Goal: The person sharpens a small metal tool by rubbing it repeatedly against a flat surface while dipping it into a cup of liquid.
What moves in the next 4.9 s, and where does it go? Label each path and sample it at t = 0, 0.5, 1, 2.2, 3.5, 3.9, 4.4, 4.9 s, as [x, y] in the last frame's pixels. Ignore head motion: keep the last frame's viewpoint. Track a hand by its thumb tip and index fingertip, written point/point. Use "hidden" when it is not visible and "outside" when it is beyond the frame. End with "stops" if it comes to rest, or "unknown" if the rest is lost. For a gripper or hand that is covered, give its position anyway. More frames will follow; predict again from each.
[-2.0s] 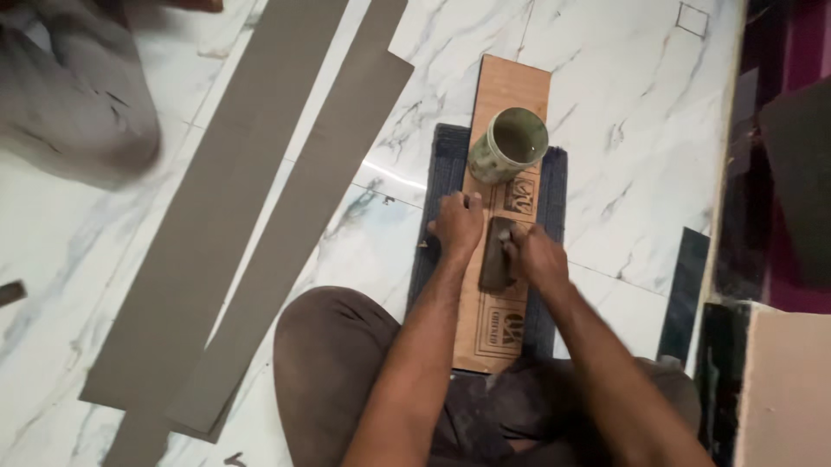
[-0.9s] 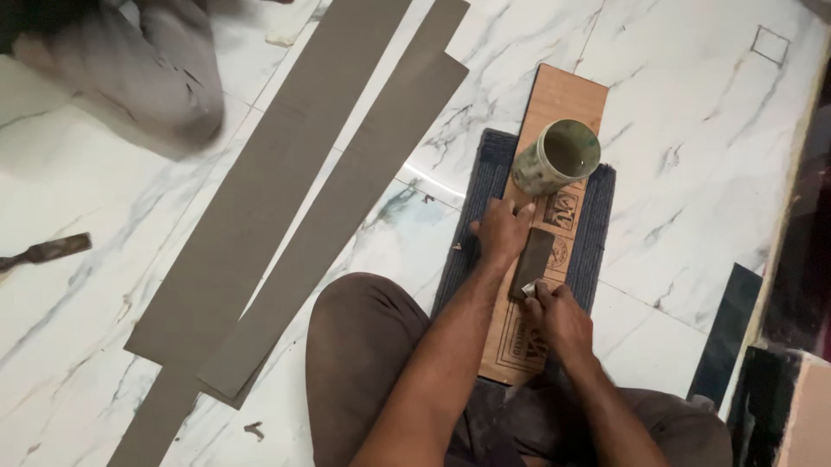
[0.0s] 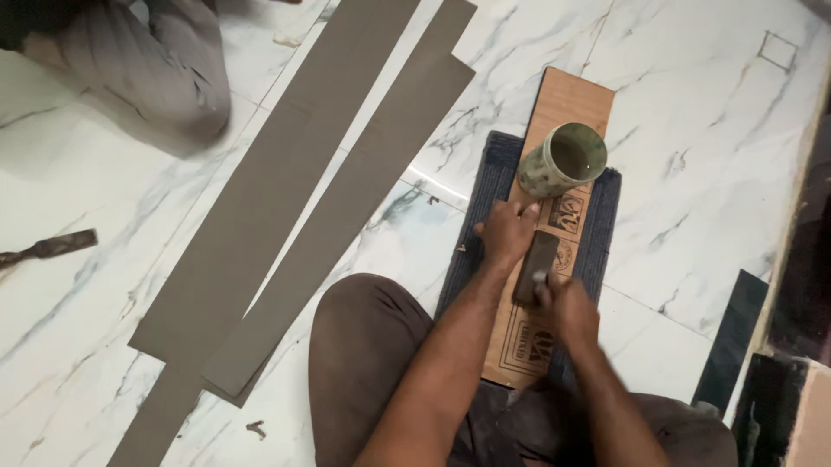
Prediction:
small flat metal blade: [544, 284] [542, 285] [539, 289] [549, 249] [537, 267] [524, 287] [527, 288] [589, 286]
left hand: [534, 206]/[521, 212] [535, 210]/[521, 212] [533, 201]/[523, 208] [524, 215]/[513, 214] [521, 216]/[510, 211] [521, 216]/[507, 209] [516, 214]/[507, 217] [534, 211]/[520, 211]
right hand: [541, 285]/[549, 272] [539, 288]/[551, 277] [536, 289]/[549, 279] [545, 259]/[559, 260] [531, 274]/[546, 266] [524, 293]/[537, 279] [525, 283]/[532, 272] [579, 286]/[586, 268]

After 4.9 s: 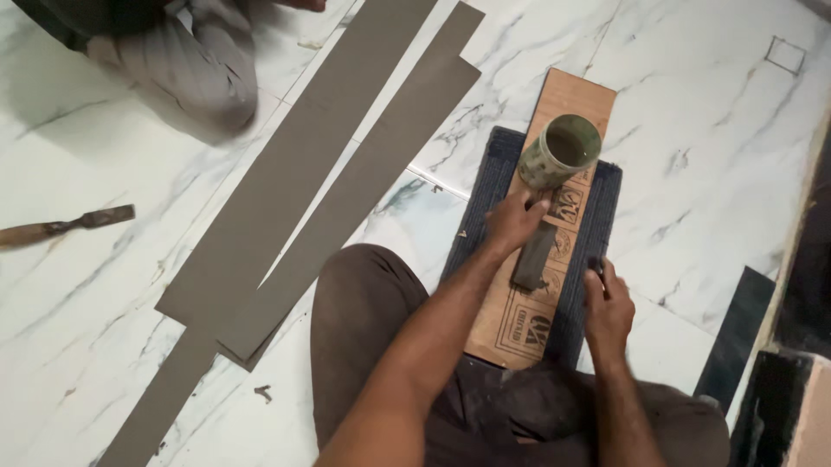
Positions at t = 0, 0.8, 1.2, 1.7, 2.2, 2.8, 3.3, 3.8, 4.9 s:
small flat metal blade: [601, 275] [606, 286] [600, 288] [596, 290] [590, 291] [580, 283] [594, 237] [571, 141] [555, 259]
left hand: [548, 202]/[535, 204] [591, 270]/[577, 276] [585, 280]/[573, 280] [585, 275]/[570, 278] [590, 273]/[569, 282] [576, 253]/[555, 270] [547, 208]/[535, 212] [543, 200]/[530, 217] [533, 205]/[527, 208]
right hand: [590, 274]/[599, 258] [594, 297]/[630, 278] [589, 301]/[623, 277] [585, 304]/[617, 279] [581, 306]/[609, 280] [571, 299]/[595, 273] [609, 242]/[627, 220] [578, 138]/[577, 132] [553, 268]/[564, 254]

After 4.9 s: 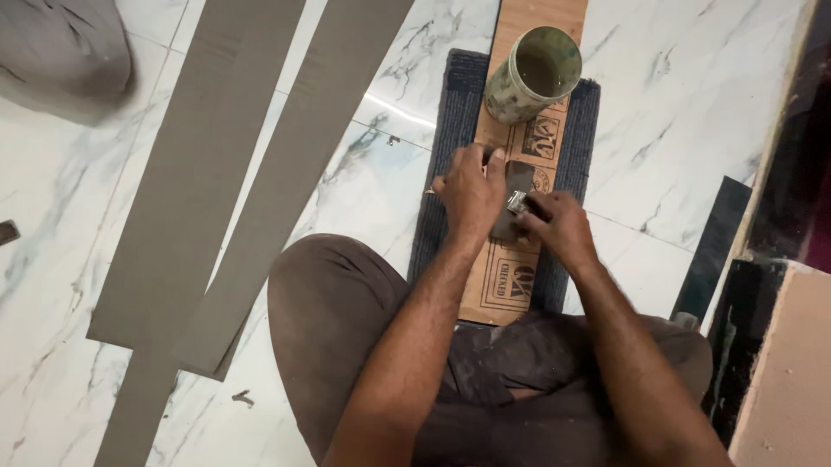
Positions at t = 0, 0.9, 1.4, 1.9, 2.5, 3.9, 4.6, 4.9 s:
small flat metal blade: [525, 205] [515, 226] [517, 234] [512, 231] [527, 188] [530, 194] [527, 209] [536, 186]
left hand: [498, 154]/[490, 156] [498, 161]/[488, 162] [502, 158]/[491, 158] [510, 160]/[496, 159] [514, 170]/[499, 165] [524, 181]/[506, 165] [509, 161]/[504, 171] [517, 168]/[503, 167]
right hand: [524, 216]/[534, 197] [509, 229]/[518, 218] [510, 237]/[518, 224] [512, 229]/[522, 217] [523, 205]/[536, 200] [524, 210]/[531, 197] [521, 221]/[531, 207] [531, 198]/[548, 196]

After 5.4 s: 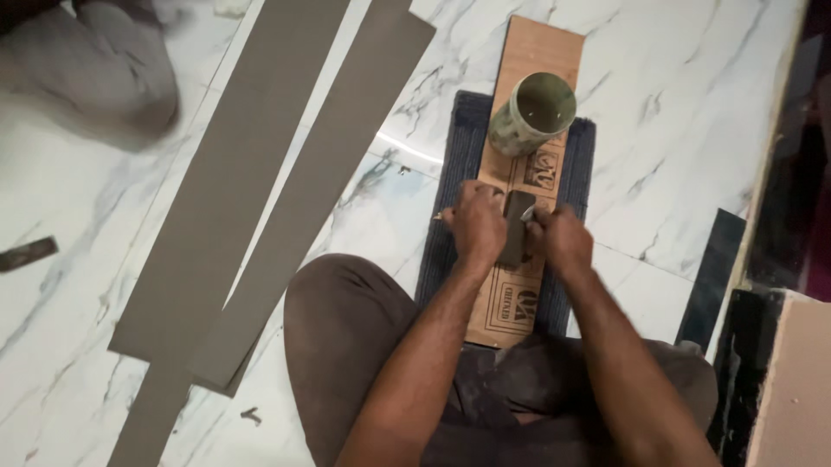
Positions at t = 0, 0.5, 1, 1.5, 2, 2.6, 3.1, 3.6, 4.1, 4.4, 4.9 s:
small flat metal blade: [532, 215] [526, 216] [519, 223] [514, 234] [510, 257] [529, 239] [516, 248] [516, 247] [518, 246] [517, 217] [516, 230]
left hand: [496, 200]/[494, 195] [507, 203]/[494, 194] [512, 204]/[495, 203] [500, 204]/[491, 203] [491, 212]/[487, 213] [498, 232]/[486, 230] [502, 270]/[503, 251] [507, 279]/[508, 247] [524, 289]/[510, 240] [515, 262]/[503, 229] [514, 273]/[503, 235]
right hand: [527, 227]/[535, 220] [522, 229]/[529, 219] [516, 236]/[522, 225] [512, 241]/[520, 231] [510, 267]/[514, 253] [530, 254]/[535, 233] [519, 277]/[513, 252] [522, 278]/[521, 244] [525, 276]/[520, 236] [520, 248]/[522, 226] [522, 243]/[525, 231]

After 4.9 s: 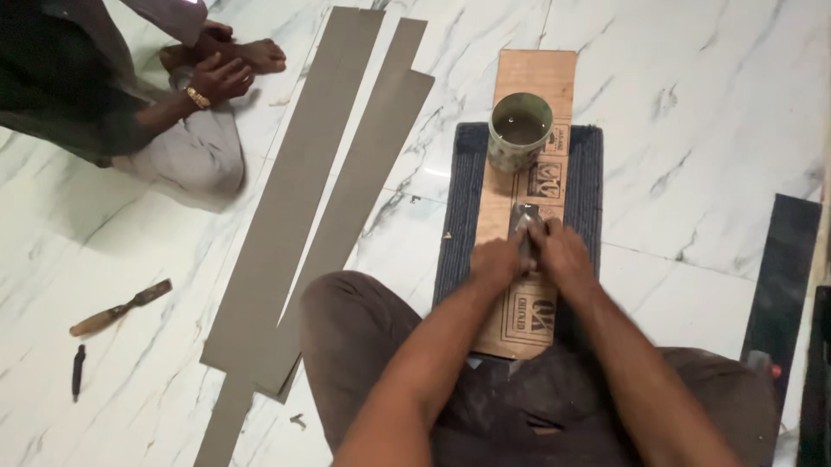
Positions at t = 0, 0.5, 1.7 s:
small flat metal blade: [528, 226] [521, 250] [517, 219]
left hand: [532, 267]/[520, 233] [521, 284]/[517, 241] [520, 263]/[512, 220]
right hand: [532, 237]/[536, 225] [535, 257]/[528, 239] [529, 247]/[515, 215]

